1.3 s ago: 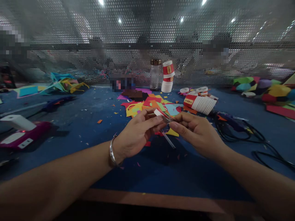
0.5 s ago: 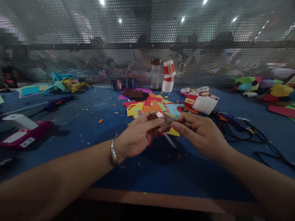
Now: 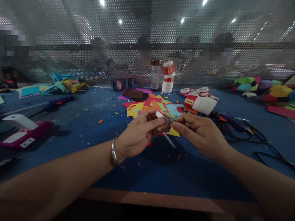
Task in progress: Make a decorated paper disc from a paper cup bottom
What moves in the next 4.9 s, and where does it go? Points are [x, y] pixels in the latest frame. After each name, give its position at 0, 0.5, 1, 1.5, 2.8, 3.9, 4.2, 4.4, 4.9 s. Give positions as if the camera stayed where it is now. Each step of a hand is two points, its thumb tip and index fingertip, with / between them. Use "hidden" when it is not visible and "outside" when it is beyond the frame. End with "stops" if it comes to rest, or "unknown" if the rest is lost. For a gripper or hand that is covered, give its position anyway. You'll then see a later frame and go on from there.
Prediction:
small metal scissors: [171, 121] [170, 121] [179, 112] [177, 111] [171, 125] [171, 124] [168, 126] stops
left hand: [166, 118]/[163, 115] [166, 117]/[158, 112] [160, 112]/[161, 110] [161, 115]/[168, 112] [166, 130]/[168, 108] [164, 134]/[167, 112] [163, 131]/[165, 110] stops
right hand: [170, 123]/[174, 134] [168, 122]/[175, 133] [178, 112]/[183, 125] [175, 112]/[179, 121] [168, 125]/[177, 137] [168, 124]/[179, 136] [166, 128]/[177, 139] stops

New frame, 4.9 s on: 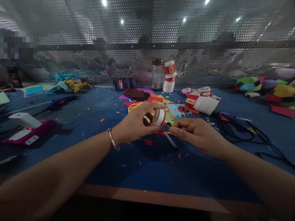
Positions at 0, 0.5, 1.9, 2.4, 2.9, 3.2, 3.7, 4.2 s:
white paper cup bottom with red trim: [159, 117] [159, 125] [161, 128] [163, 129] [164, 132] [163, 132] [159, 125] [166, 125]
small metal scissors: [169, 126] [171, 122] [173, 122] [173, 125] [173, 126] [172, 126] [174, 116] [178, 119]
left hand: [165, 130]/[166, 110] [166, 125]/[163, 130] [169, 130]/[166, 132] [168, 132]/[169, 133] [171, 135]/[165, 137] [171, 135]/[163, 139] [171, 132]/[165, 129] [173, 141]/[169, 128]
right hand: [166, 129]/[177, 140] [167, 128]/[175, 132] [171, 126]/[175, 135] [171, 128]/[176, 136] [172, 131]/[180, 139] [173, 129]/[184, 141] [171, 119]/[181, 132] [167, 129]/[171, 129]

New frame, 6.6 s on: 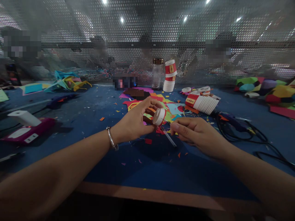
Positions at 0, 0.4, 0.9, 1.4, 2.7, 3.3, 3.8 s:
white paper cup bottom with red trim: [159, 117] [160, 117] [159, 113] [160, 117] [162, 133] [162, 140] [164, 133]
small metal scissors: [171, 123] [171, 123] [172, 122] [171, 122] [175, 119] [174, 124] [176, 117]
left hand: [156, 129]/[162, 110] [159, 130]/[162, 111] [162, 125]/[161, 109] [157, 128]/[165, 113] [169, 123]/[168, 134] [174, 140]/[166, 143] [174, 133]/[170, 136]
right hand: [167, 124]/[176, 138] [168, 124]/[180, 138] [169, 123]/[179, 136] [170, 121]/[179, 137] [166, 126]/[174, 131] [164, 135]/[174, 138] [167, 126]/[176, 133]

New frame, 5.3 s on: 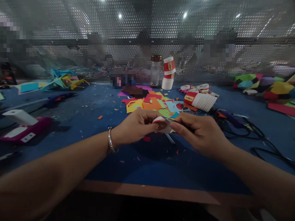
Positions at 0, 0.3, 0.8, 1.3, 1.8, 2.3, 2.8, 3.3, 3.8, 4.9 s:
white paper cup bottom with red trim: [162, 125] [160, 121] [160, 117] [162, 123] [163, 122] [164, 117] [160, 116] [163, 123] [162, 121] [160, 125]
small metal scissors: [171, 120] [177, 109] [171, 111] [172, 112] [175, 112] [178, 111] [176, 112] [176, 114] [176, 112] [170, 120]
left hand: [166, 127]/[168, 128] [166, 124]/[163, 120] [164, 123]/[162, 114] [166, 127]/[171, 122] [172, 141]/[169, 116] [170, 131]/[168, 110] [170, 132]/[159, 111] [176, 142]/[166, 114] [171, 115]/[168, 126] [173, 128]/[169, 128]
right hand: [169, 123]/[181, 134] [173, 111]/[185, 125] [171, 111]/[175, 124] [167, 117]/[172, 125] [165, 120]/[171, 124] [166, 120]/[175, 122] [168, 117]/[173, 124] [165, 123]/[170, 127] [167, 118]/[175, 124] [167, 124]/[178, 133]

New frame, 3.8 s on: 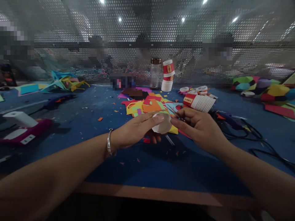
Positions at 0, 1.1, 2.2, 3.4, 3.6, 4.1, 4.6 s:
white paper cup bottom with red trim: [162, 123] [159, 127] [160, 128] [159, 122] [159, 124] stops
small metal scissors: [175, 114] [169, 122] [171, 124] [171, 116] [170, 118] [171, 121] [171, 121]
left hand: [170, 117]/[167, 127] [172, 130]/[168, 130] [170, 133]/[165, 133] [170, 130]/[165, 127] [169, 131]/[166, 128] [169, 132]/[164, 131] [168, 131]/[160, 133]
right hand: [166, 120]/[174, 126] [166, 126]/[177, 135] [170, 127]/[181, 139] [168, 119]/[178, 132] [167, 121]/[179, 134] [168, 123]/[179, 137] [168, 122]/[182, 136]

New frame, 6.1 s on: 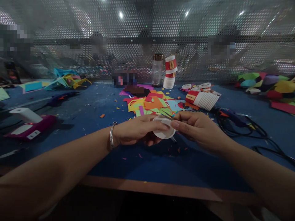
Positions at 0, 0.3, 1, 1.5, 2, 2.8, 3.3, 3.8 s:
white paper cup bottom with red trim: [164, 128] [165, 128] [155, 138] stops
small metal scissors: [171, 117] [173, 118] [175, 117] [177, 122] [178, 116] [170, 115] [171, 112] [172, 112]
purple paper strip: [142, 110] [142, 110] [142, 110] [142, 115] [140, 103] [170, 134] [172, 132] [167, 134]
left hand: [172, 129]/[167, 133] [174, 115]/[168, 133] [160, 132]/[155, 131] [142, 109]/[139, 107] [139, 94]/[138, 91] [167, 115]/[156, 107] [179, 123]/[168, 120] [179, 124]/[166, 123]
right hand: [166, 123]/[176, 131] [168, 123]/[176, 131] [169, 121]/[179, 126] [170, 125]/[181, 130] [169, 120]/[180, 126] [167, 118]/[177, 129] [168, 117]/[177, 130] [170, 118]/[174, 131]

